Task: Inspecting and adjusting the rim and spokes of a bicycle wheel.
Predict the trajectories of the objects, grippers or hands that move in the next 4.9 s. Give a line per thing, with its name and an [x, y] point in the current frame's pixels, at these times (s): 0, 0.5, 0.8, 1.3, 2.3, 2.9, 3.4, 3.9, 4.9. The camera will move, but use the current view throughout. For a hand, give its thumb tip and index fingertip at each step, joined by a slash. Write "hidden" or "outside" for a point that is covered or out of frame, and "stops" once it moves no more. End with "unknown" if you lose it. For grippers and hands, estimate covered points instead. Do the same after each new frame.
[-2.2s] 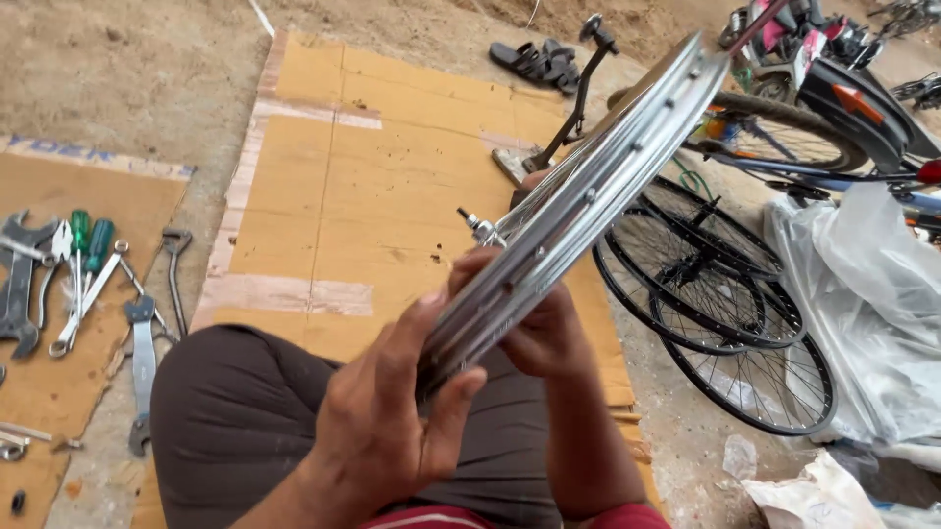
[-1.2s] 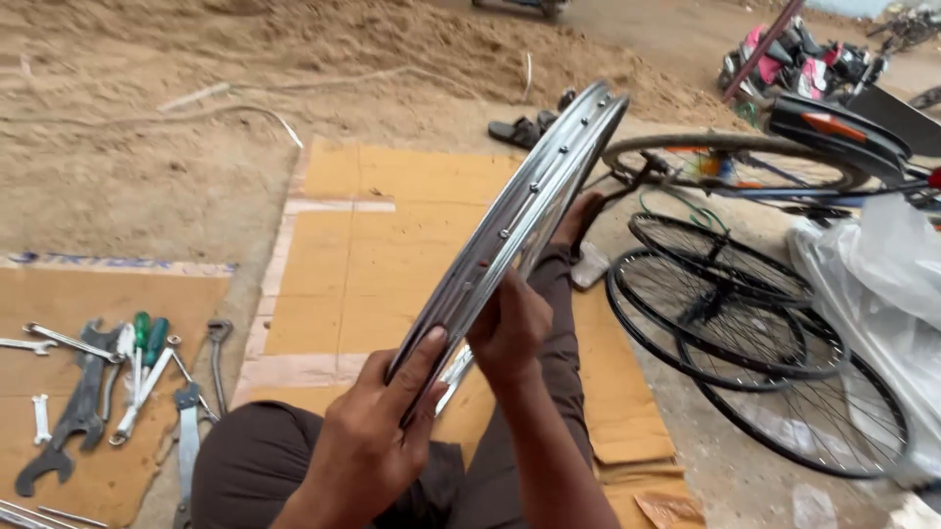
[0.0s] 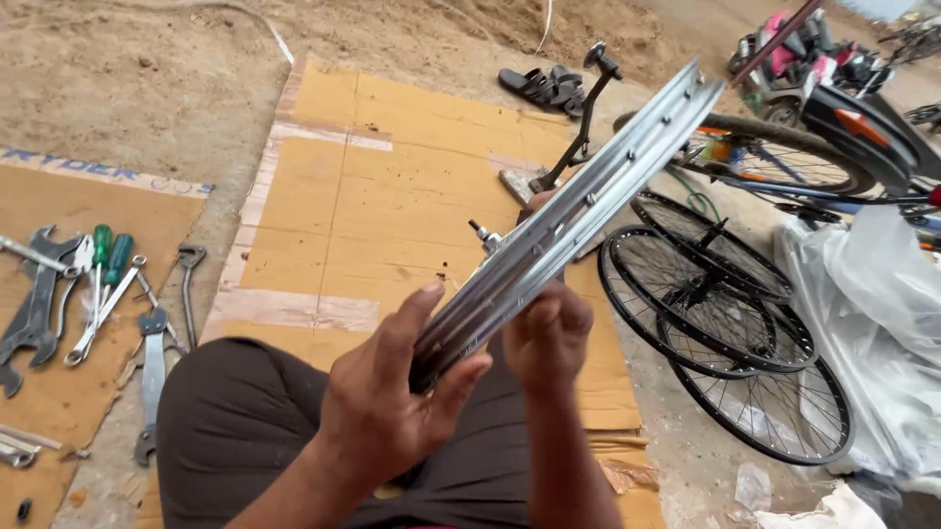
silver spoked bicycle wheel: [562, 228] [582, 240] [583, 239] [596, 251] [568, 212] [597, 227] [510, 288] [557, 280] [561, 228]
left hand: [483, 361]/[424, 283] [504, 386]/[448, 301] [511, 376]/[448, 300] [537, 362]/[489, 281] [455, 369]/[487, 295] [466, 387]/[525, 308] [465, 363]/[490, 310] [488, 394]/[504, 340] [485, 418]/[479, 342]
right hand: [545, 298]/[519, 281] [522, 297]/[503, 274] [487, 304]/[517, 292] [503, 287]/[528, 237] [565, 232]/[562, 217] [439, 262]/[440, 249] unknown

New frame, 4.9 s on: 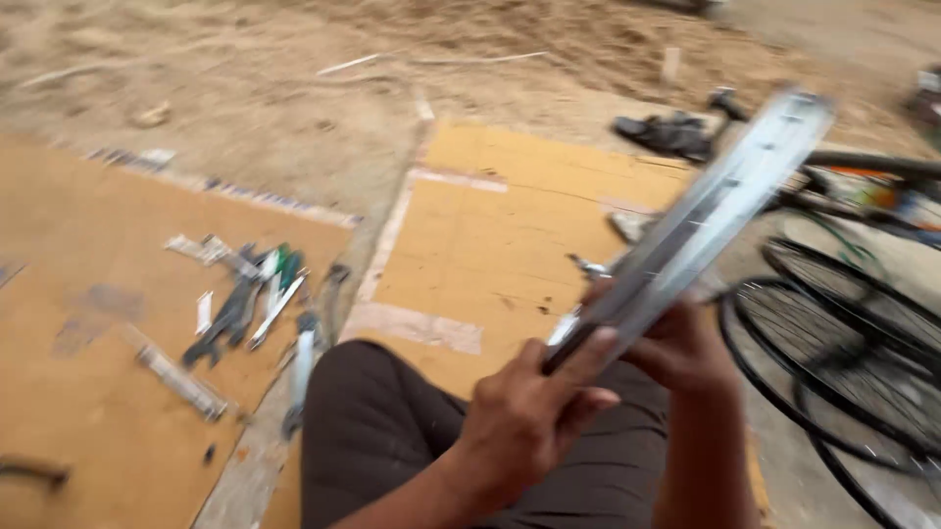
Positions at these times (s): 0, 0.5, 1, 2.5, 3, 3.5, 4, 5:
silver spoked bicycle wheel: [684, 235] [696, 244] [703, 249] [669, 242] [675, 238] [675, 231] [696, 250] [709, 270]
left hand: [605, 393]/[602, 324] [625, 402]/[569, 320] [615, 394]/[566, 313] [565, 377]/[562, 320] [559, 369]/[558, 318] [567, 372]/[566, 324] [575, 390]/[579, 340] [617, 380]/[568, 297]
right hand: [599, 321]/[603, 289] [610, 346]/[594, 304] [649, 340]/[606, 292] [587, 331]/[590, 313] [567, 329]/[568, 309] [566, 319]/[586, 298] [574, 349]/[577, 314] [616, 346]/[614, 297]

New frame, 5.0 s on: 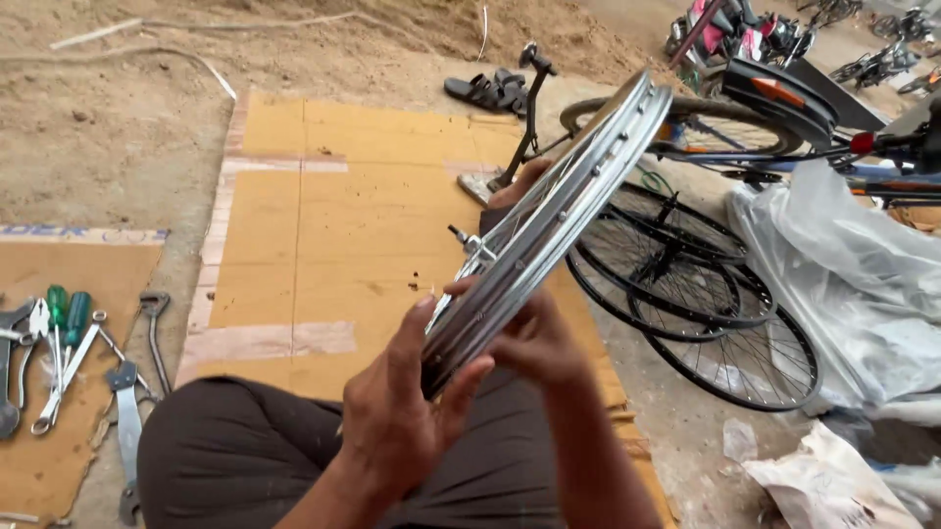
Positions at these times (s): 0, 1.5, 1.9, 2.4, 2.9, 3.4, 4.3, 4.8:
silver spoked bicycle wheel: [544, 235] [504, 242] [509, 237] [495, 226] [539, 192] [528, 214] [518, 178] [505, 171]
round metal spoke key: hidden hidden [473, 248] hidden hidden hidden hidden [446, 200]
left hand: [485, 365]/[419, 296] [383, 325]/[427, 239] [382, 330]/[421, 246] [448, 333]/[434, 254] [482, 355]/[465, 280] [483, 364]/[409, 279] [427, 342]/[452, 261] [421, 340]/[446, 261]
right hand: [478, 326]/[467, 277] [483, 168]/[479, 176] [475, 242]/[481, 233] [446, 271]/[451, 240] [442, 269]/[444, 246] [469, 289]/[489, 249] [498, 210]/[494, 195] [470, 205]/[457, 183]

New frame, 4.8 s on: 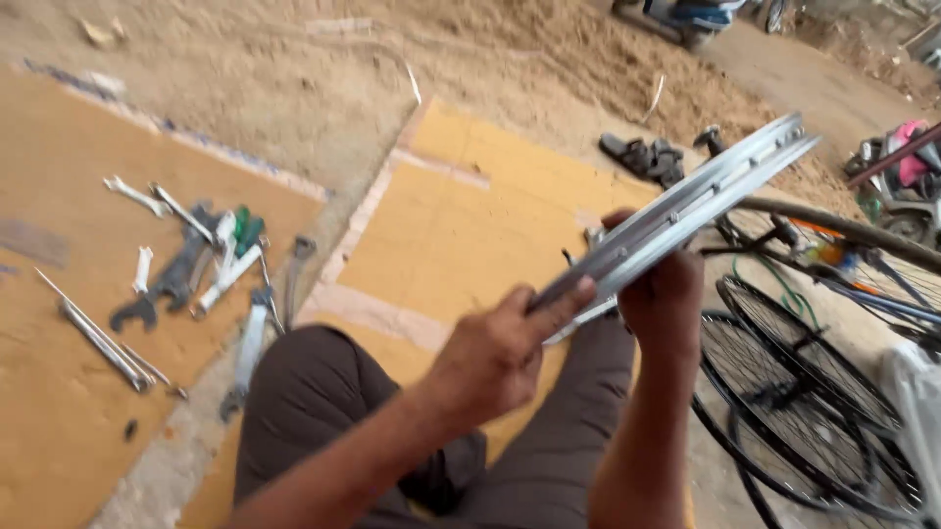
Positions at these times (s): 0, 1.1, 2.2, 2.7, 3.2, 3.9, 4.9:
silver spoked bicycle wheel: [665, 228] [647, 212] [670, 243] [664, 269] [676, 256] [691, 325] [633, 301]
round metal spoke key: [595, 238] [585, 226] [597, 264] [579, 288] [602, 276] [625, 334] [524, 321]
left hand: [535, 349]/[587, 287] [530, 360]/[580, 285] [530, 386]/[583, 310] [520, 396]/[577, 341] [564, 385]/[558, 298] [624, 335]/[627, 349] [517, 321]/[538, 326]
right hand: [616, 249]/[612, 226] [595, 238]/[600, 222] [584, 316]/[590, 236] [582, 318]/[588, 278] [578, 304]/[613, 252] [599, 357]/[638, 280] [570, 341]/[579, 318]

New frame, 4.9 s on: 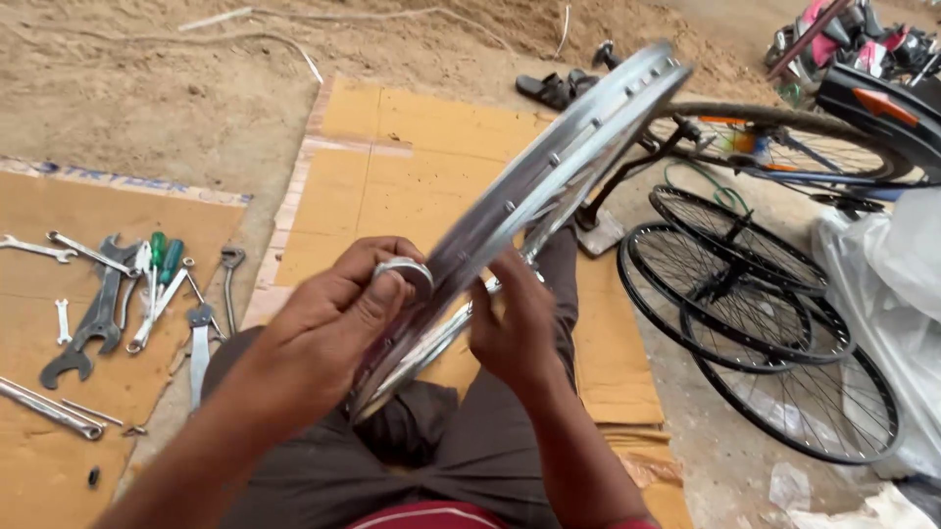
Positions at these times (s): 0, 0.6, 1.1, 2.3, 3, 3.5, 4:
silver spoked bicycle wheel: [518, 232] [563, 219] [536, 206] [559, 184] [556, 186] [554, 195] [545, 189]
round metal spoke key: [403, 276] [486, 296] [487, 271] hidden hidden hidden hidden
left hand: [390, 278]/[423, 279] [429, 349]/[447, 293] [415, 315]/[416, 264] [452, 320]/[408, 236] [468, 324]/[417, 245] [467, 328]/[421, 258] [435, 319]/[451, 263]
right hand: [476, 286]/[478, 261] [448, 330]/[488, 255] [444, 280]/[503, 246] [448, 252]/[465, 239] [485, 261]/[489, 234] [462, 266]/[486, 245] [526, 243]/[525, 240]

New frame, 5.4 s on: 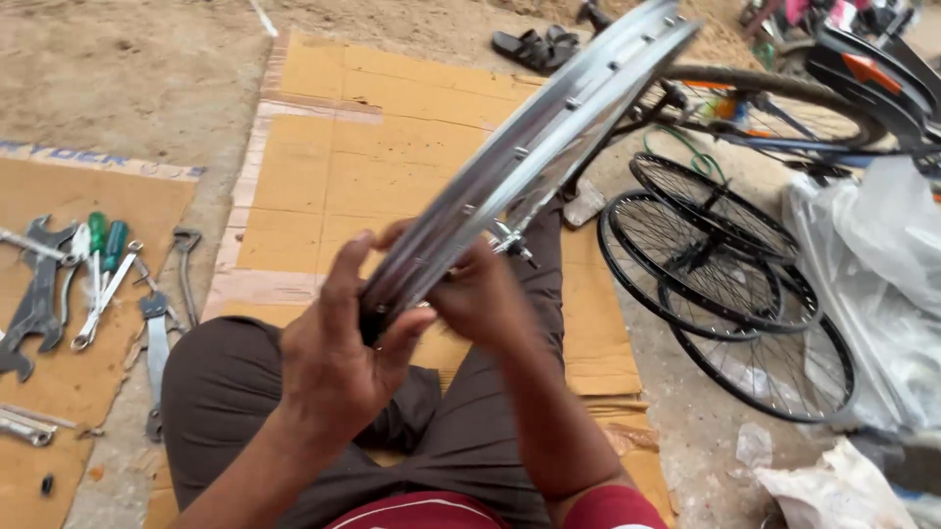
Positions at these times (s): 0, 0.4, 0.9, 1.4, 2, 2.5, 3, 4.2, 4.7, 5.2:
silver spoked bicycle wheel: [526, 173] [509, 178] [538, 180] [533, 177] [514, 186] [506, 211] [492, 203] [502, 168] [512, 169] [507, 187]
round metal spoke key: hidden hidden hidden hidden hidden [427, 245] [424, 248] hidden [469, 263] hidden
left hand: [429, 319]/[351, 237] [439, 317]/[360, 238] [435, 317]/[365, 235] [425, 314]/[364, 247] [419, 310]/[426, 254] [413, 302]/[392, 242] [396, 292]/[389, 239] [438, 326]/[381, 262] [424, 320]/[423, 257] [413, 317]/[405, 245]
right hand: [402, 266]/[403, 226] [423, 250]/[445, 232] [406, 269]/[411, 244] [421, 249]/[444, 217] [503, 247]/[509, 229] [428, 260]/[446, 222] [414, 228]/[442, 218] [433, 299]/[424, 264] [458, 270]/[490, 225] [458, 251]/[434, 213]

